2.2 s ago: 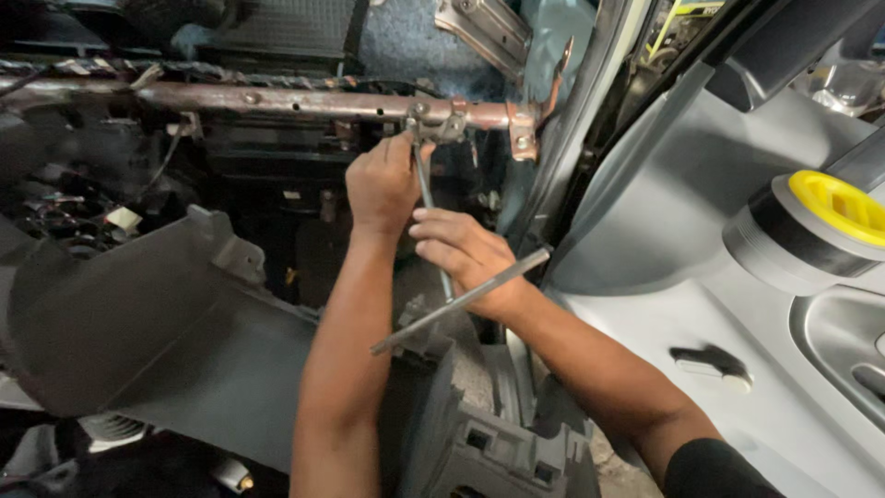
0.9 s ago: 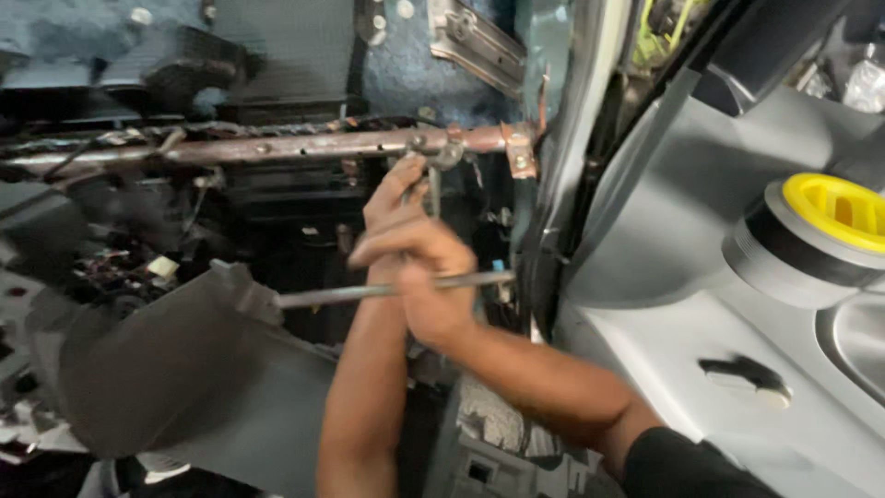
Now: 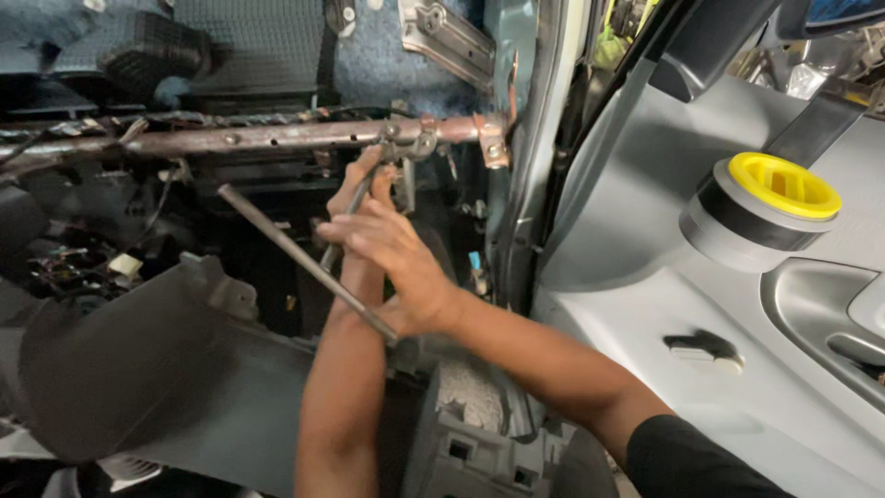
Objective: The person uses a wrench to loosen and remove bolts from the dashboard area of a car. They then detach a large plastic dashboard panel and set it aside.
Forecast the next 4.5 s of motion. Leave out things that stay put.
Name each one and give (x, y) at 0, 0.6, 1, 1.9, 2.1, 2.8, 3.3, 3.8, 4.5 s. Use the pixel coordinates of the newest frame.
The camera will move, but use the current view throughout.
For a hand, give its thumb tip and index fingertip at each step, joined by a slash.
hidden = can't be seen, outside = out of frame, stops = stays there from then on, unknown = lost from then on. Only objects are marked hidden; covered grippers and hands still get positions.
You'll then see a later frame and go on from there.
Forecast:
metal T-handle socket wrench: (339, 238) (370, 235) (364, 221) (334, 244) (307, 254) (348, 262) (349, 250) (355, 252) (355, 255)
left hand: (376, 171)/(380, 150) (328, 162)/(337, 152) (409, 274)/(357, 237) (375, 196)/(379, 165) (339, 196)/(341, 161) (356, 193)/(366, 162) (375, 196)/(362, 163) (371, 205)/(368, 172) (377, 205)/(375, 172)
right hand: (341, 310)/(346, 241) (367, 340)/(333, 289) (349, 326)/(331, 311) (335, 238)/(309, 225) (345, 272)/(322, 245) (363, 249)/(329, 231) (358, 246)/(325, 229) (358, 245)/(334, 220) (361, 245)/(332, 225)

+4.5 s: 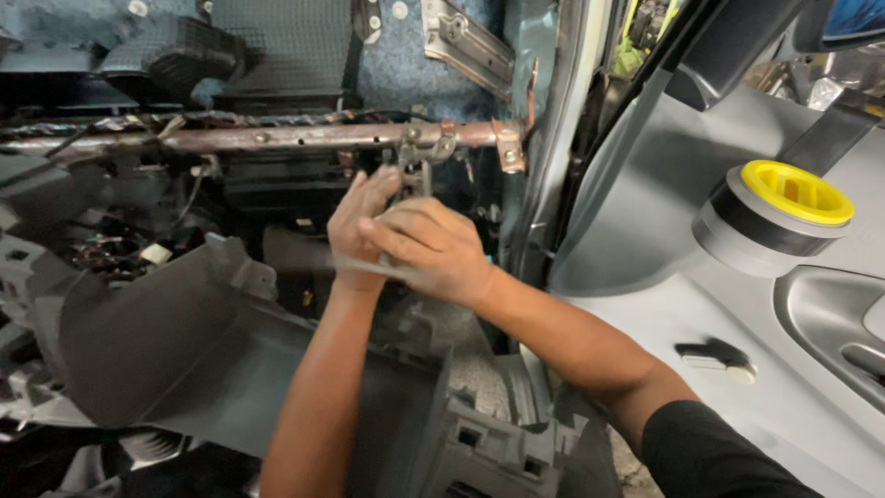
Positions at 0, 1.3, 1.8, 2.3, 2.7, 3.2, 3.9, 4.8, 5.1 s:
metal T-handle socket wrench: (383, 253) (394, 244) (478, 230) (455, 291) (445, 293) (517, 318) hidden (440, 249) hidden
large gray plastic dashboard panel: (214, 362) (214, 362) (214, 362) (214, 362) (214, 362) (214, 362) (263, 368) (286, 358) (285, 360)
left hand: (403, 206)/(403, 175) (418, 154)/(413, 147) (411, 261)/(412, 248) (375, 292)/(371, 289) (380, 278)/(376, 273) (401, 225)/(400, 221) (302, 257)/(285, 239) (322, 269)/(301, 255) (323, 267)/(301, 255)
right hand: (389, 244)/(365, 223) (404, 243)/(378, 232) (503, 225)/(500, 217) (453, 292)/(457, 287) (439, 298)/(440, 288) (504, 291)/(509, 317) (476, 252)/(467, 269) (428, 257)/(423, 265) (419, 256)/(414, 261)

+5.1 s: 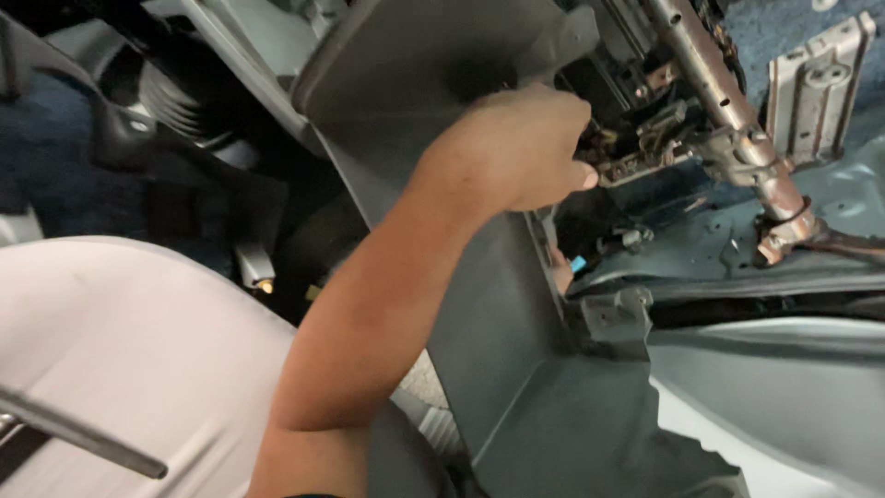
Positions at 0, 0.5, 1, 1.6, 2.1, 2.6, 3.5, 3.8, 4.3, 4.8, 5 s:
metal T-handle socket wrench: hidden hidden hidden (527, 176) (533, 175) (540, 173) (522, 190) (514, 199) (515, 204) (515, 235) (494, 227)
large gray plastic dashboard panel: (442, 208) (432, 207) (431, 221) (414, 223) (407, 218) (405, 213) (402, 213) (401, 212) (397, 208) (395, 209) (388, 211)
left hand: (589, 177)/(565, 136) (575, 181)/(554, 145) (586, 189)/(575, 140) (583, 195)/(573, 143) (579, 195)/(570, 142) (576, 197)/(573, 145) stops
right hand: (544, 215)/(532, 213) (525, 200)/(518, 193) (522, 200)/(519, 189) (519, 171)/(504, 171) (523, 172)/(510, 174) (533, 162)/(514, 161) (536, 165)/(523, 160) (532, 159)/(518, 158) (529, 163)/(519, 157) (505, 230)/(504, 234) (469, 256)/(472, 255)

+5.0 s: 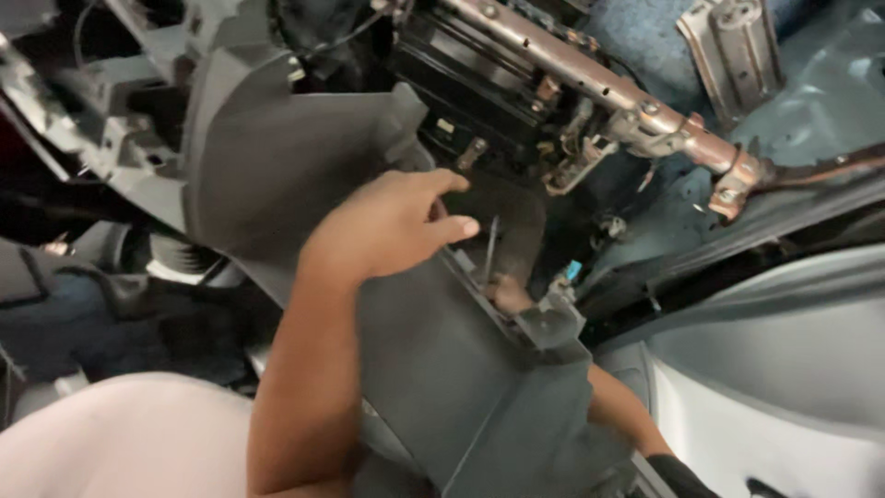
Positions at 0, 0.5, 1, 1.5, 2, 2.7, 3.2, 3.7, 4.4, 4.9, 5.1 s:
metal T-handle socket wrench: (491, 256) hidden hidden hidden hidden hidden hidden hidden (409, 291) (439, 298) (457, 296)
large gray plastic dashboard panel: (339, 284) (325, 266) (329, 265) (317, 267) (316, 264) (310, 262) (303, 263) (303, 255) (273, 260) (290, 252) (300, 250)
small metal bracket assembly: (608, 145) (616, 137) (616, 135) (630, 140) (613, 160) (610, 152) (616, 151) (607, 162) stops
left hand: (470, 228)/(460, 186) (469, 231)/(461, 188) (473, 230)/(464, 189) (467, 230)/(458, 190) (469, 232)/(460, 190) (466, 240)/(458, 197) (465, 241)/(454, 200) (457, 241)/(449, 198) (440, 247)/(427, 198) (456, 241)/(444, 198) (460, 240)/(449, 194)
right hand: (474, 289)/(478, 287) (561, 139)/(595, 130) (568, 149)/(592, 137) (572, 162)/(613, 147) (619, 196)/(613, 191) (506, 206)/(502, 187) (538, 219)/(539, 209) (481, 254)/(482, 236) (416, 372)/(410, 371) (447, 325)/(446, 328) (477, 321)/(479, 325)

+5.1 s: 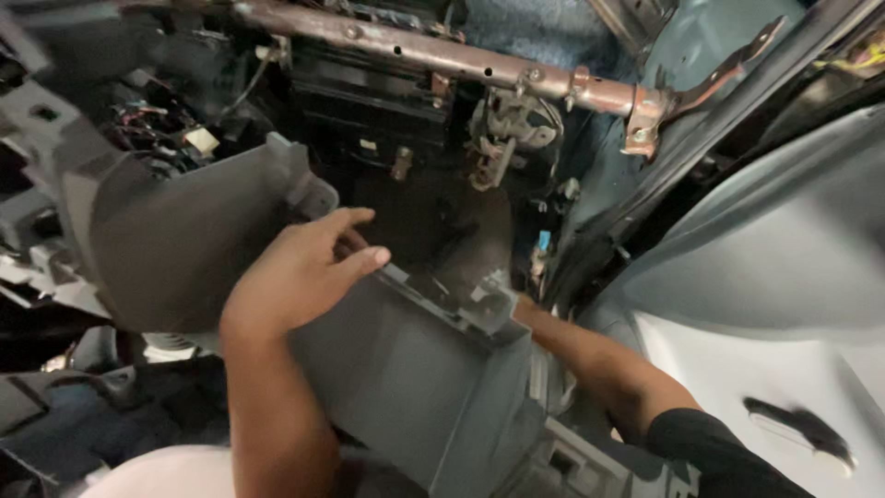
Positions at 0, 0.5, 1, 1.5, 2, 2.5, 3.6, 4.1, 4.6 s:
metal T-handle socket wrench: (445, 290) (567, 305) (543, 157) (497, 158) (467, 167) (420, 167) (415, 171) (381, 187) (383, 191)
left hand: (384, 254)/(370, 212) (425, 319)/(420, 243) (459, 300)/(450, 243) (435, 279)/(425, 219) (426, 231)/(391, 142) (424, 267)/(412, 241) (402, 223)/(385, 262) (256, 263)/(185, 257) (284, 239)/(230, 221)
right hand: (470, 309)/(474, 312) (581, 319)/(576, 315) (576, 204)/(578, 203) (537, 200)/(538, 191) (474, 231)/(488, 216) (408, 265)/(415, 264) (414, 188)/(375, 165) (383, 172)/(367, 180) (394, 181)/(375, 174)

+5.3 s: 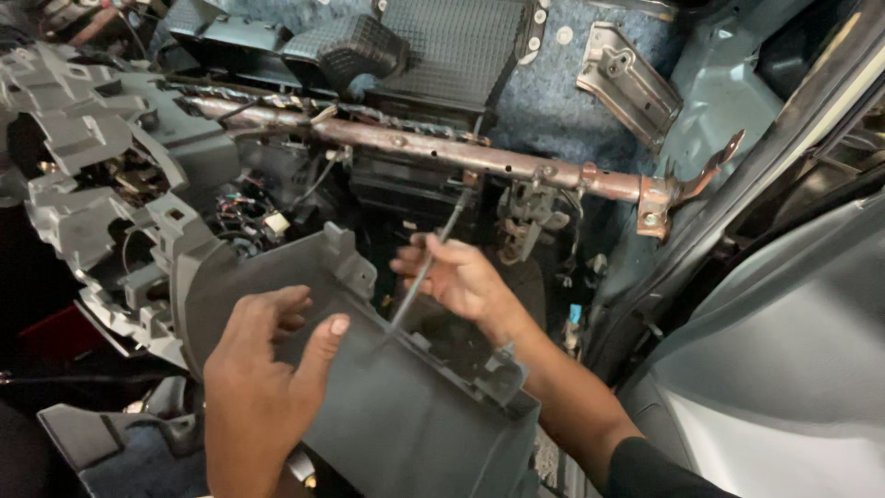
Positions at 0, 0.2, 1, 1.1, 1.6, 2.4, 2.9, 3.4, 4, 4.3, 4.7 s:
metal T-handle socket wrench: (423, 268) (421, 262) (429, 269) (419, 265) (424, 265) (408, 282) (336, 312) (329, 331) (186, 338) (27, 371) (72, 331)
left hand: (342, 319)/(299, 294) (344, 317)/(302, 296) (344, 320)/(303, 296) (345, 320)/(303, 297) (346, 322)/(302, 296) (360, 329)/(360, 298) (273, 313)/(275, 302) (254, 318)/(258, 311) outside/(21, 410) outside outside
right hand: (434, 246)/(419, 247) (426, 239)/(418, 248) (432, 245)/(419, 255) (432, 258)/(415, 257) (431, 242)/(416, 251) (416, 287)/(396, 295) (462, 198)/(472, 183) (475, 195)/(472, 186) (465, 218)/(465, 208) (470, 246)/(468, 236) (443, 150)/(452, 142)

